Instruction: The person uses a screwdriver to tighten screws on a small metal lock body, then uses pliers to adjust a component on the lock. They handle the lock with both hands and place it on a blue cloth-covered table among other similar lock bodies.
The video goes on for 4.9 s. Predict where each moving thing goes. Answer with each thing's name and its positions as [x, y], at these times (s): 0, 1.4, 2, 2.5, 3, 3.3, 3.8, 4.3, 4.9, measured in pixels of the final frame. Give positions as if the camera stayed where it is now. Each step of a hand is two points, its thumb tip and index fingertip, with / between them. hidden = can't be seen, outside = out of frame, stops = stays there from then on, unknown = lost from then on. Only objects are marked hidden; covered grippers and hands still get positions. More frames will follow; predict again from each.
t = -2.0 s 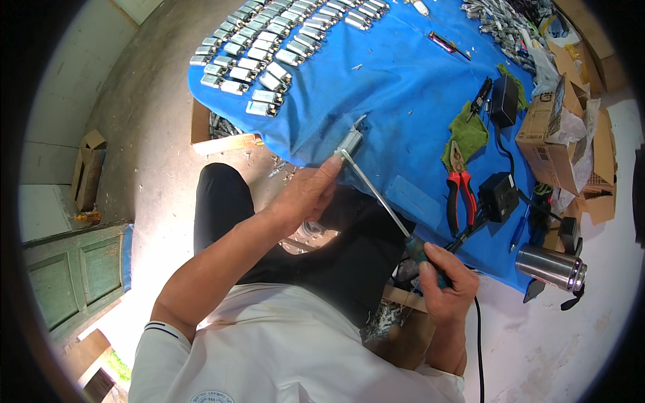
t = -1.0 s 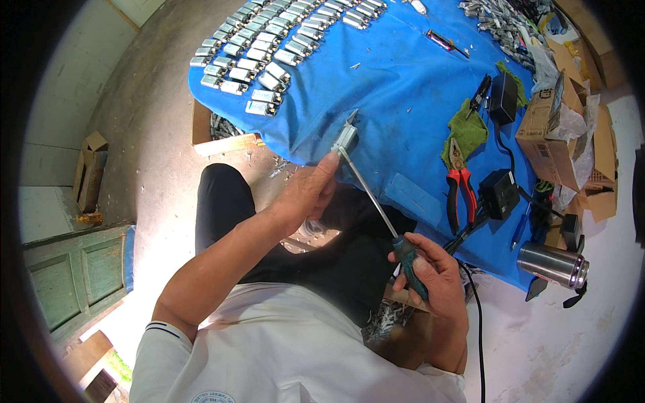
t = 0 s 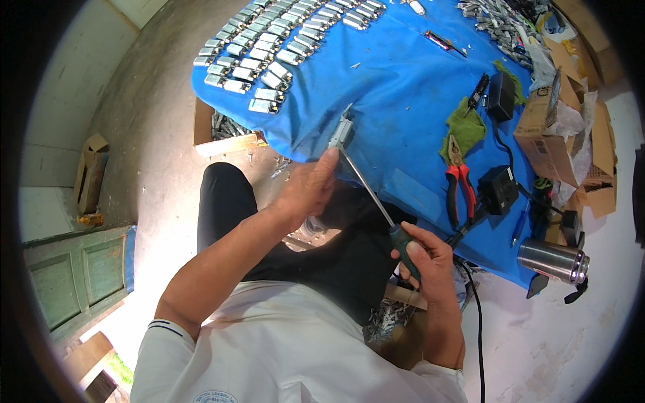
long screwdriver with green handle: [387, 217] [391, 196] [387, 203] [377, 205] [376, 200] [376, 201] [377, 202] [382, 193] [379, 193]
small silver metal lock body: [340, 137] [331, 133] [330, 133] [330, 133] [326, 129] [327, 128] [325, 128] [321, 127] [319, 126]
left hand: [331, 148]/[316, 184] [331, 146]/[313, 183] [327, 146]/[319, 187] [325, 145]/[302, 180] [329, 143]/[309, 180] [326, 145]/[318, 185] [328, 144]/[308, 178] [323, 145]/[318, 184] [326, 143]/[316, 184]
right hand: [412, 244]/[404, 225] [424, 218]/[414, 207] [417, 223]/[405, 212] [405, 232]/[396, 217] [402, 230]/[397, 215] [401, 230]/[394, 215] [405, 225]/[393, 212] [412, 214]/[402, 203] [401, 224]/[401, 205]

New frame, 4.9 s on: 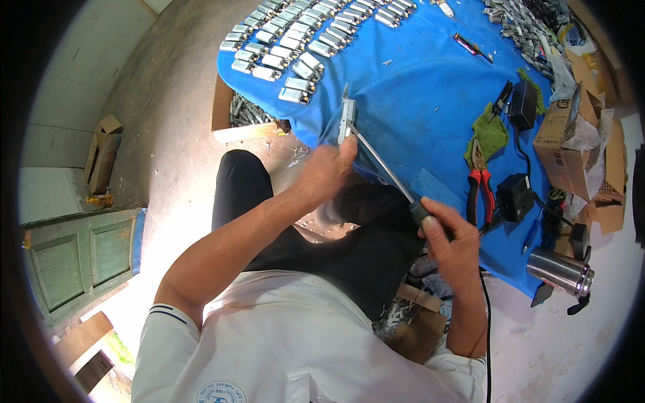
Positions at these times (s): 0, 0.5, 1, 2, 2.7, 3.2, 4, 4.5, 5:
long screwdriver with green handle: [404, 190] [402, 214] [403, 223] [413, 215] [413, 207] [411, 200] [402, 196] [401, 181] [420, 209]
small silver metal lock body: [348, 120] [355, 135] [360, 142] [361, 138] [359, 134] [356, 128] [352, 123] [364, 140] [366, 138]
left hand: [354, 137]/[340, 177] [355, 151]/[331, 183] [349, 155]/[330, 183] [349, 146]/[327, 179] [352, 143]/[329, 180] [355, 137]/[334, 175] [350, 135]/[329, 170] [362, 146]/[341, 187] [363, 146]/[340, 183]
right hand: [424, 223]/[424, 204] [424, 246]/[417, 227] [418, 261]/[422, 239] [432, 256]/[434, 236] [434, 245]/[435, 226] [434, 236]/[434, 218] [421, 232]/[423, 215] [422, 223]/[422, 206] [441, 249]/[443, 231]

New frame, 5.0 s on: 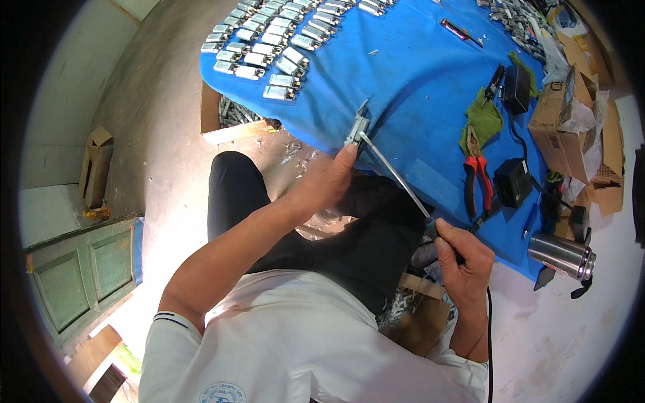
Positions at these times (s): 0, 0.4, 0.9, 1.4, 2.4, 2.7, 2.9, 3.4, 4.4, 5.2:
long screwdriver with green handle: [417, 201] [414, 197] [412, 191] [399, 207] [408, 167] [374, 148] [371, 160] [370, 200] [368, 194] [378, 163]
small silver metal lock body: [357, 132] [357, 126] [359, 123] [357, 124] [337, 155] [340, 179] [335, 206] [323, 239] [330, 244] [360, 231]
left hand: [355, 140]/[334, 180] [356, 137]/[335, 178] [357, 137]/[341, 178] [356, 141]/[351, 177] [325, 155]/[310, 199] [329, 177]/[312, 223] [325, 198]/[311, 244] [307, 229]/[303, 273] [322, 229]/[331, 272] [331, 188]/[339, 239]
right hand: [440, 241]/[441, 223] [436, 233]/[437, 215] [434, 229]/[434, 210] [421, 235]/[408, 213] [393, 201]/[393, 187] [355, 181]/[360, 164] [343, 201]/[357, 176] [337, 248]/[352, 219] [342, 235]/[354, 209] [370, 208]/[371, 184]

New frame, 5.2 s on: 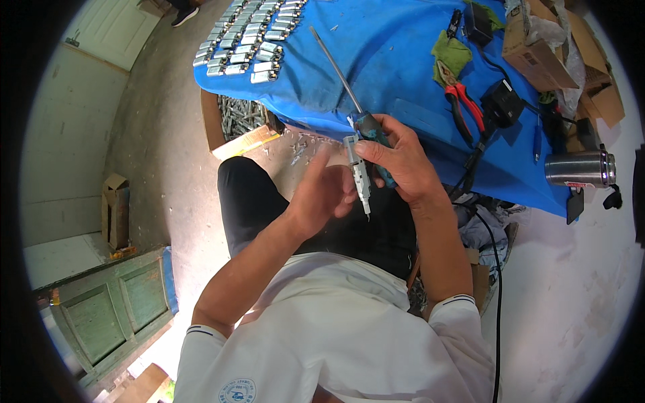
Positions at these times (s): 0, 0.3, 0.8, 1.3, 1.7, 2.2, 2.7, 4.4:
long screwdriver with green handle: [357, 106] [338, 116] [329, 128] [334, 124] [383, 123] [386, 98] [408, 42] [356, 55]
small silver metal lock body: [359, 173] [365, 179] [366, 190] [367, 185] [350, 169] [356, 157] [369, 94] [355, 102]
left hand: [322, 140]/[343, 189] [324, 140]/[346, 183] [330, 134]/[360, 157] [327, 142]/[353, 163] [316, 143]/[327, 171] [321, 131]/[327, 163] [325, 79]/[331, 112] [343, 117]/[341, 142]
right hand: [359, 145]/[359, 129] [352, 154]/[348, 138] [353, 169]/[344, 152] [354, 158]/[347, 146] [380, 185]/[386, 155] [402, 164]/[399, 129] [419, 92]/[419, 66] [370, 93]/[378, 70]

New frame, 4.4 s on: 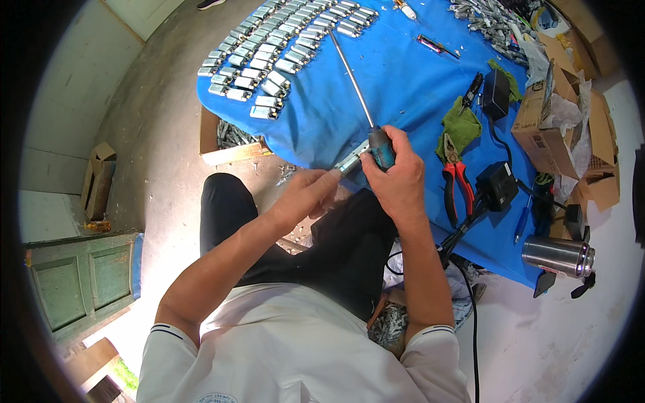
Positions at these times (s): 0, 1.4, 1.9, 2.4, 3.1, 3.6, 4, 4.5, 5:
long screwdriver with green handle: [366, 110] [400, 232] [402, 231] [409, 228] [407, 229] [407, 226] [414, 225] [411, 224] [410, 217]
small silver metal lock body: [352, 159] [364, 154] [363, 153] [362, 153] [362, 152] [360, 147] [363, 150] [363, 150] [359, 146]
left hand: [336, 171]/[329, 195] [338, 156]/[321, 182] [337, 156]/[320, 182] [338, 156]/[319, 182] [338, 157]/[320, 183] [338, 155]/[322, 184] stops
right hand: [369, 154]/[384, 131] [414, 279]/[418, 254] [417, 272]/[422, 247] [427, 267]/[429, 242] [427, 268]/[429, 244] [426, 263]/[426, 242] [431, 265]/[434, 242] [431, 261]/[433, 238] [430, 251]/[431, 230]

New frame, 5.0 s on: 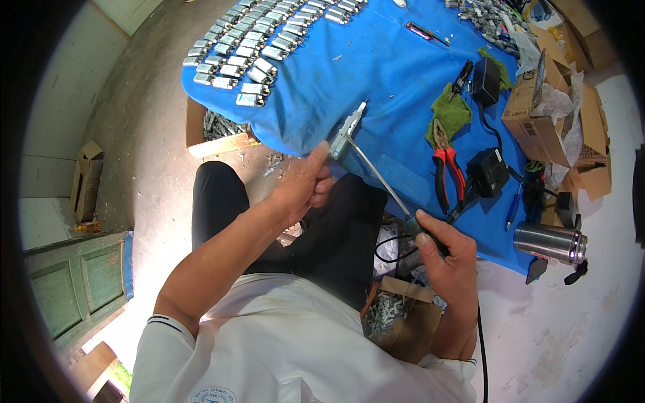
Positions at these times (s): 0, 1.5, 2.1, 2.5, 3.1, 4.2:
long screwdriver with green handle: [400, 204] [401, 203] [399, 194] [396, 188] [395, 197] [391, 189]
small silver metal lock body: [347, 132] [346, 133] [342, 127] [336, 125] stops
left hand: [325, 138]/[313, 172] [323, 139]/[307, 169] [324, 137]/[311, 168] [319, 132]/[306, 166] [314, 131]/[302, 165] [313, 129]/[299, 163]
right hand: [422, 238]/[422, 216] [424, 241]/[425, 217] [422, 230]/[422, 207] [427, 210]/[416, 199] [416, 229]/[416, 208] [410, 223]/[408, 200]

